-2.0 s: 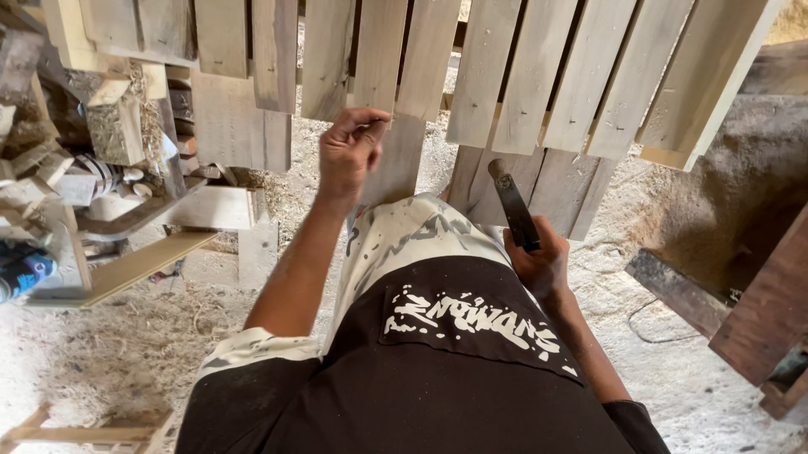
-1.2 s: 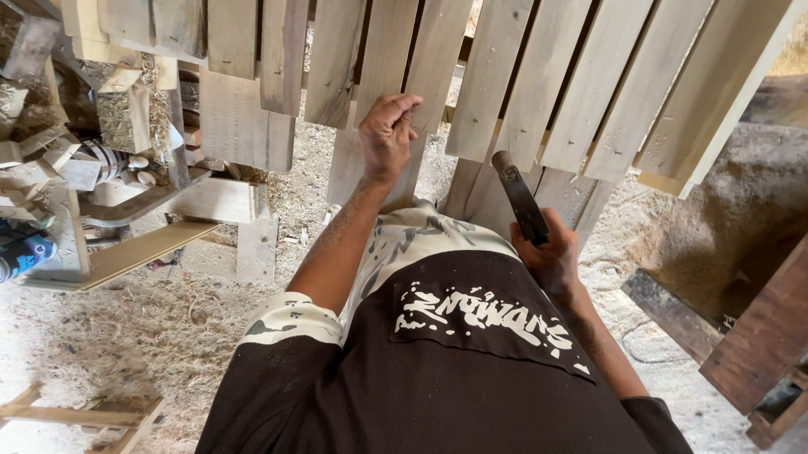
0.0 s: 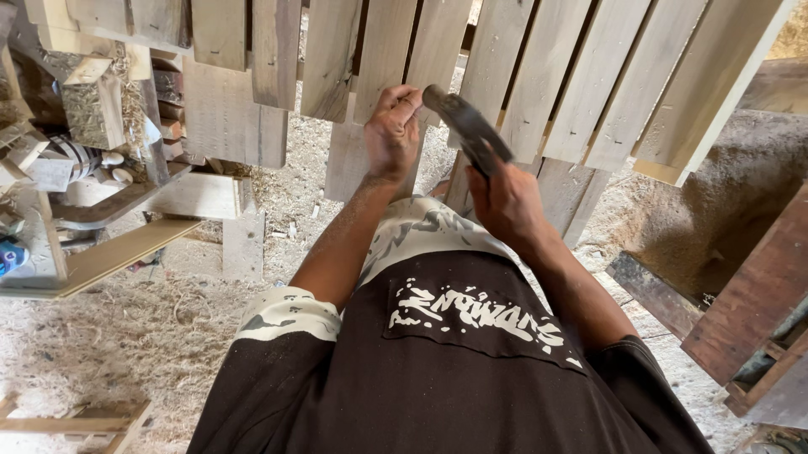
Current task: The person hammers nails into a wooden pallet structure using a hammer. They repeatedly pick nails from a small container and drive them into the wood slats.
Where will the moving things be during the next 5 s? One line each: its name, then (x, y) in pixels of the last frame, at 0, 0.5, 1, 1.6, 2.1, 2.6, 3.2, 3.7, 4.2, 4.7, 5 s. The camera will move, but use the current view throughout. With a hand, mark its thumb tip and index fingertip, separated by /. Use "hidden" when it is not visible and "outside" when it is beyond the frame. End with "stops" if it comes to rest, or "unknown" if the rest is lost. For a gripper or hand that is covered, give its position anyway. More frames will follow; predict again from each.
claw hammer with black handle: (472, 132) (457, 121) (542, 168) (562, 165) (552, 154) (548, 147) (470, 128) (467, 119) (466, 115) (485, 122) (458, 135)
left hand: (422, 97)/(427, 94) (416, 103)/(420, 94) (409, 157)/(413, 152) (424, 117)/(415, 106) (428, 120)/(420, 107) (428, 119)/(420, 107) (425, 120)/(422, 114) (427, 117)/(423, 109) (424, 114)/(420, 104) (424, 118)/(422, 112) (426, 123)/(425, 118)
right hand: (473, 170)/(478, 147) (458, 155)/(472, 140) (526, 189)/(525, 174) (546, 192)/(541, 191) (537, 181)/(532, 179) (533, 176)/(531, 173) (474, 164)/(487, 149) (470, 155)/(485, 146) (469, 153)/(483, 135) (481, 162)/(481, 142) (464, 163)/(481, 156)

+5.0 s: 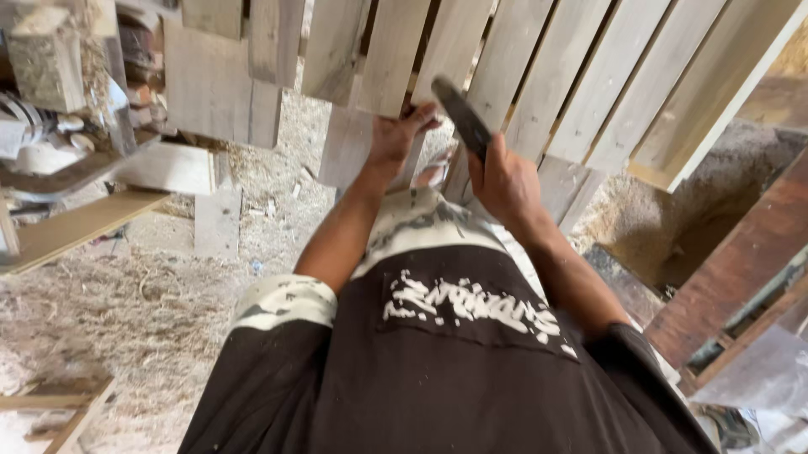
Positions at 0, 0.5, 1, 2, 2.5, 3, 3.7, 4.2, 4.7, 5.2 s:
claw hammer with black handle: (466, 121) (606, 195) (502, 247) (568, 240) (547, 172) (542, 161) (584, 176) (612, 194) (760, 313) (658, 213)
left hand: (431, 105)/(429, 99) (422, 120)/(426, 125) (432, 192)/(412, 190) (461, 138)/(497, 32) (462, 140)/(496, 33) (465, 137)/(497, 30) (458, 144)/(493, 36) (464, 130)/(499, 23) (465, 132)/(503, 20) (458, 134)/(488, 29)
right hand: (470, 152)/(488, 145) (568, 199)/(561, 212) (478, 264)/(476, 266) (550, 262)/(557, 255) (523, 199)/(533, 197) (518, 187)/(523, 187) (559, 194)/(559, 197) (591, 203)/(591, 205) (694, 288)/(701, 278) (625, 223)/(622, 226)

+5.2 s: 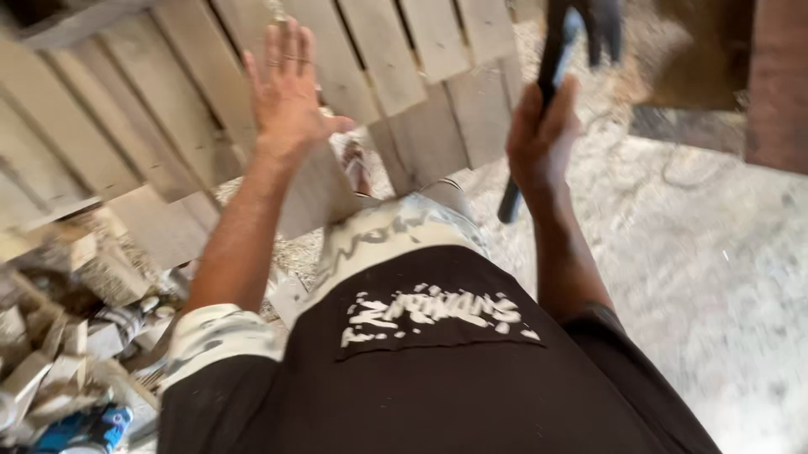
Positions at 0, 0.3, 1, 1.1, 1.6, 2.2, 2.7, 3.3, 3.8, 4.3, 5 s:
claw hammer with black handle: (557, 61) (442, 116) (334, 126) (329, 115) (333, 150) (244, 145) (230, 124) (179, 143) (203, 155) (54, 183) (35, 191)
left hand: (350, 130)/(300, 34) (346, 190)/(343, 200) (263, 150)/(274, 153) (261, 152)/(272, 156) (264, 152)/(274, 154) (223, 175)/(231, 170) (237, 171)/(248, 172) (202, 185)/(211, 180) (194, 184)/(205, 184) (116, 196)/(131, 188) (94, 207)/(107, 197)
right hand: (533, 94)/(536, 98) (436, 153)/(438, 154) (341, 155)/(354, 147) (340, 149)/(350, 145) (292, 199)/(305, 183) (254, 197)/(258, 187) (258, 171)/(265, 145) (210, 185)/(197, 151) (231, 180)/(237, 163) (121, 222)/(65, 199) (83, 224)/(52, 195)

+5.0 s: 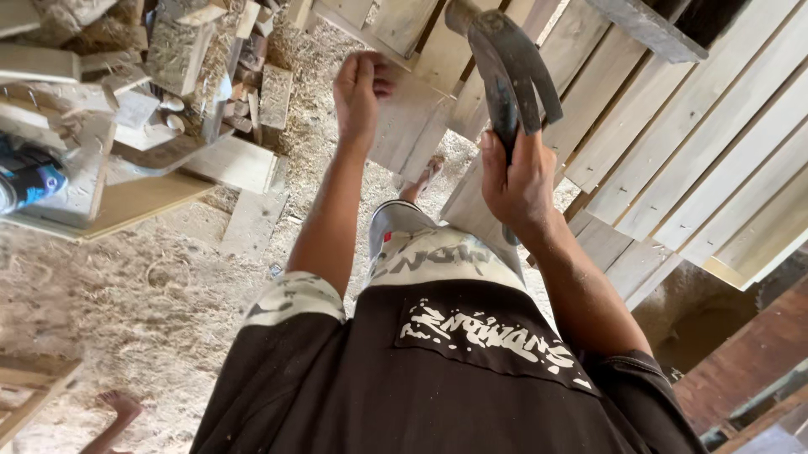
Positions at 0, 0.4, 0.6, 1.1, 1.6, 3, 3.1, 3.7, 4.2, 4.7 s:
claw hammer with black handle: (506, 82) (436, 71) (494, 46) (458, 57) (606, 263) (653, 368) (668, 372) (697, 346) (786, 344) outside
left hand: (365, 58)/(383, 62) (362, 65)/(376, 70) (362, 69)/(373, 70) (364, 70)/(376, 72) (367, 79)/(377, 82) (584, 290)/(570, 290) (576, 288)/(563, 288) (743, 212)/(786, 192) (732, 189)/(766, 173) (726, 192)/(760, 175)
right hand: (490, 133)/(510, 97) (433, 90)/(447, 96) (485, 37)/(482, 54) (454, 74)/(464, 84) (578, 282)/(580, 279) (641, 392)/(635, 383) (656, 392)/(648, 383) (681, 356)/(672, 355) (740, 323)/(736, 323) outside

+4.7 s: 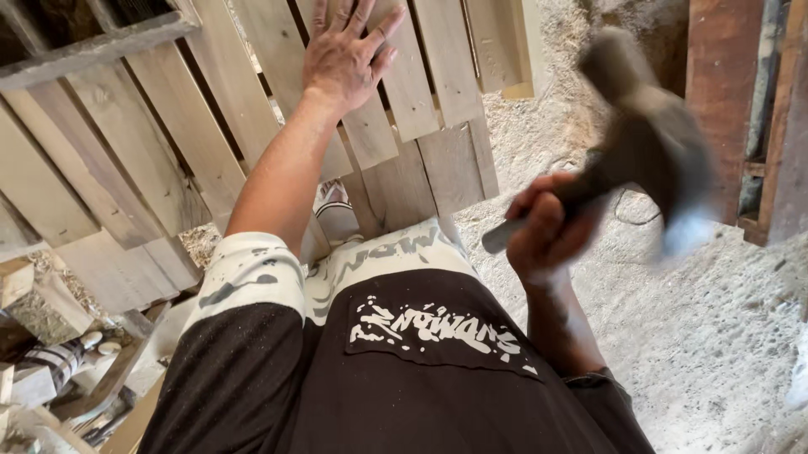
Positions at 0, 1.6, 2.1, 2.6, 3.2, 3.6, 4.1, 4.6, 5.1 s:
claw hammer with black handle: (625, 158) (492, 263) (373, 153) (367, 174) (349, 229) (291, 199) (266, 226) (209, 248) (190, 215)
right hand: (553, 196)/(557, 181) (417, 277)/(429, 254) (361, 185)/(368, 186) (360, 204)/(367, 205) (317, 259)/(329, 251) (275, 244)/(284, 237) (242, 252)/(258, 249) (205, 284)/(215, 272) (199, 252)/(209, 239)

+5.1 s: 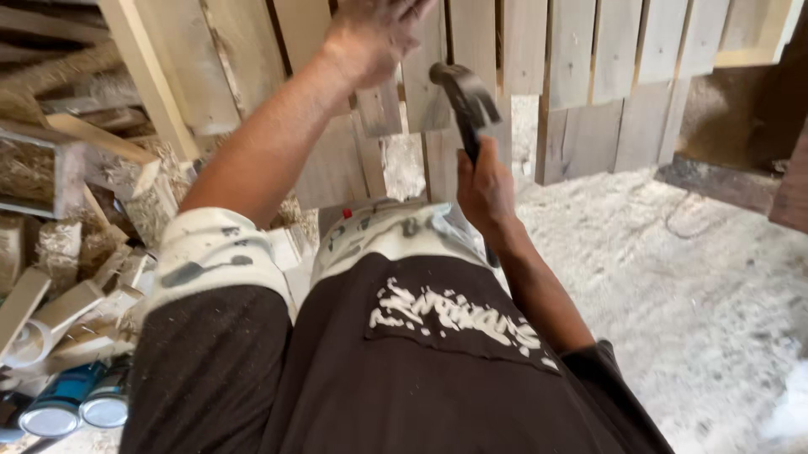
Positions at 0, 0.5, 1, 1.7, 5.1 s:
claw hammer with black handle: (470, 117) (478, 135) (446, 108) (425, 136) (313, 137)
left hand: (423, 47)/outside (379, 56)/outside (377, 56)/(386, 2) (313, 87)/outside unknown
right hand: (466, 157)/(476, 146) (469, 189)/(475, 178) (442, 155)/(452, 133) (430, 179)/(439, 155) (338, 184)/(347, 162)

